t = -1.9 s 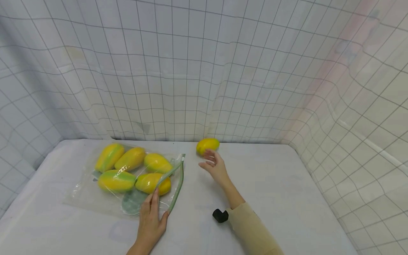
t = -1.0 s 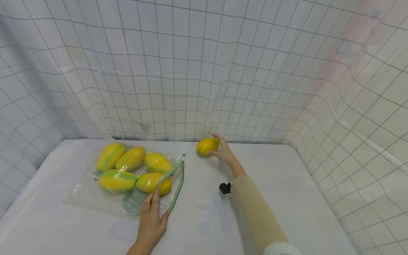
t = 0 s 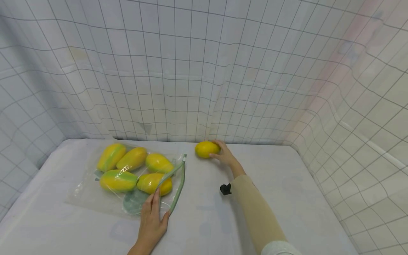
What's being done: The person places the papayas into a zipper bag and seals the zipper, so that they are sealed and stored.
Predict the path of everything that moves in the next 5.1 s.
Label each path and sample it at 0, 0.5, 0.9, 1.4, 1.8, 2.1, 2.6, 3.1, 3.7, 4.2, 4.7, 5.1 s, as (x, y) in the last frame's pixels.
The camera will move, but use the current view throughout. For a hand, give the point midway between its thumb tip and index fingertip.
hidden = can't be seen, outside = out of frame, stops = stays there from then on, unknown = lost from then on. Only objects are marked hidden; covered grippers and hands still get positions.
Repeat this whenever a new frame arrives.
yellow papaya: (207, 149) (207, 149) (207, 150) (208, 152) (205, 160) (201, 168) (189, 182) (185, 185) (175, 186) (169, 186) (165, 185) (164, 186)
right hand: (204, 147) (205, 149) (205, 149) (206, 151) (205, 161) (201, 168) (189, 180) (185, 183) (175, 184) (168, 184) stops

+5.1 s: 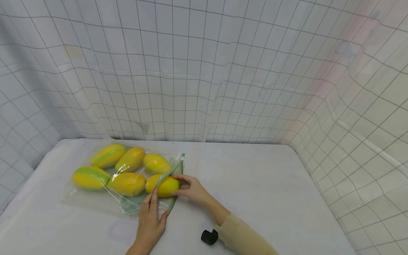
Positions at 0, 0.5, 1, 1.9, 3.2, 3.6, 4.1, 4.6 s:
yellow papaya: (163, 186) (160, 185) (158, 184) (154, 185) stops
right hand: (166, 184) (166, 183) (164, 184) (161, 188) (157, 188) (157, 188) (177, 159) (174, 156)

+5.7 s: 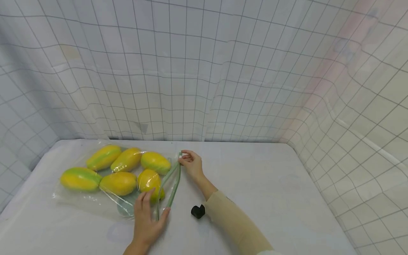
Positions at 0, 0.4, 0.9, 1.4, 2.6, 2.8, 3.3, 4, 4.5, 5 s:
left hand: (155, 197) (154, 175) (159, 154) (167, 151) (173, 154) (172, 154) (172, 154) (169, 150) (167, 148) (166, 146)
right hand: (174, 156) (174, 156) (175, 156) (175, 155) (175, 156) (174, 156) (173, 159) (168, 172) (165, 187) (161, 206)

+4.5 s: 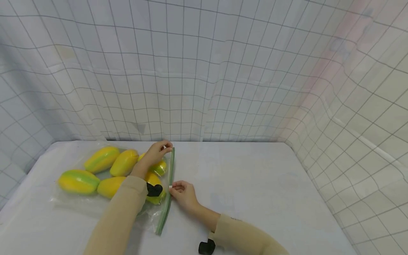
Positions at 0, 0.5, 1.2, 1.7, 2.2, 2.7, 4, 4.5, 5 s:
yellow-green papaya: (79, 182) (79, 182) (79, 182) (79, 182) (79, 182) (79, 182) (79, 182) (79, 182) (85, 188)
yellow papaya: (112, 187) (112, 187) (112, 187) (112, 187) (112, 187) (112, 187) (112, 187) (112, 187) (118, 195)
left hand: (166, 149) (165, 147) (164, 147) (164, 147) (165, 147) (163, 144) (78, 155) (80, 159) (81, 160)
right hand: (164, 189) (160, 208) (158, 229) (165, 193) (167, 173) stops

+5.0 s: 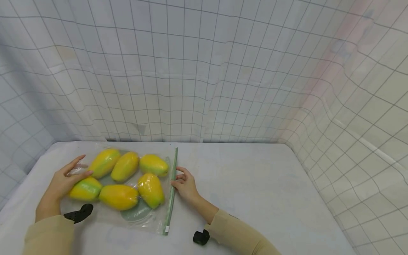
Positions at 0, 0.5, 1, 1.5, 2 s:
clear zipper bag with green seal: (122, 186) (128, 189) (150, 192) (175, 193) (188, 195)
yellow papaya: (151, 191) (158, 193) (179, 194) (200, 194) (214, 196)
yellow-green papaya: (85, 189) (92, 194) (115, 202) (140, 206) (155, 209)
yellow papaya: (119, 197) (128, 202) (154, 210) (178, 212) (193, 214)
yellow-green papaya: (105, 163) (110, 167) (128, 174) (149, 177) (162, 179)
yellow papaya: (126, 167) (132, 170) (151, 174) (171, 176) (183, 178)
yellow papaya: (154, 166) (160, 167) (178, 169) (197, 170) (209, 172)
left hand: (82, 161) (88, 167) (107, 176) (128, 181) (143, 185)
right hand: (167, 175) (175, 174) (194, 172) (213, 171) (226, 173)

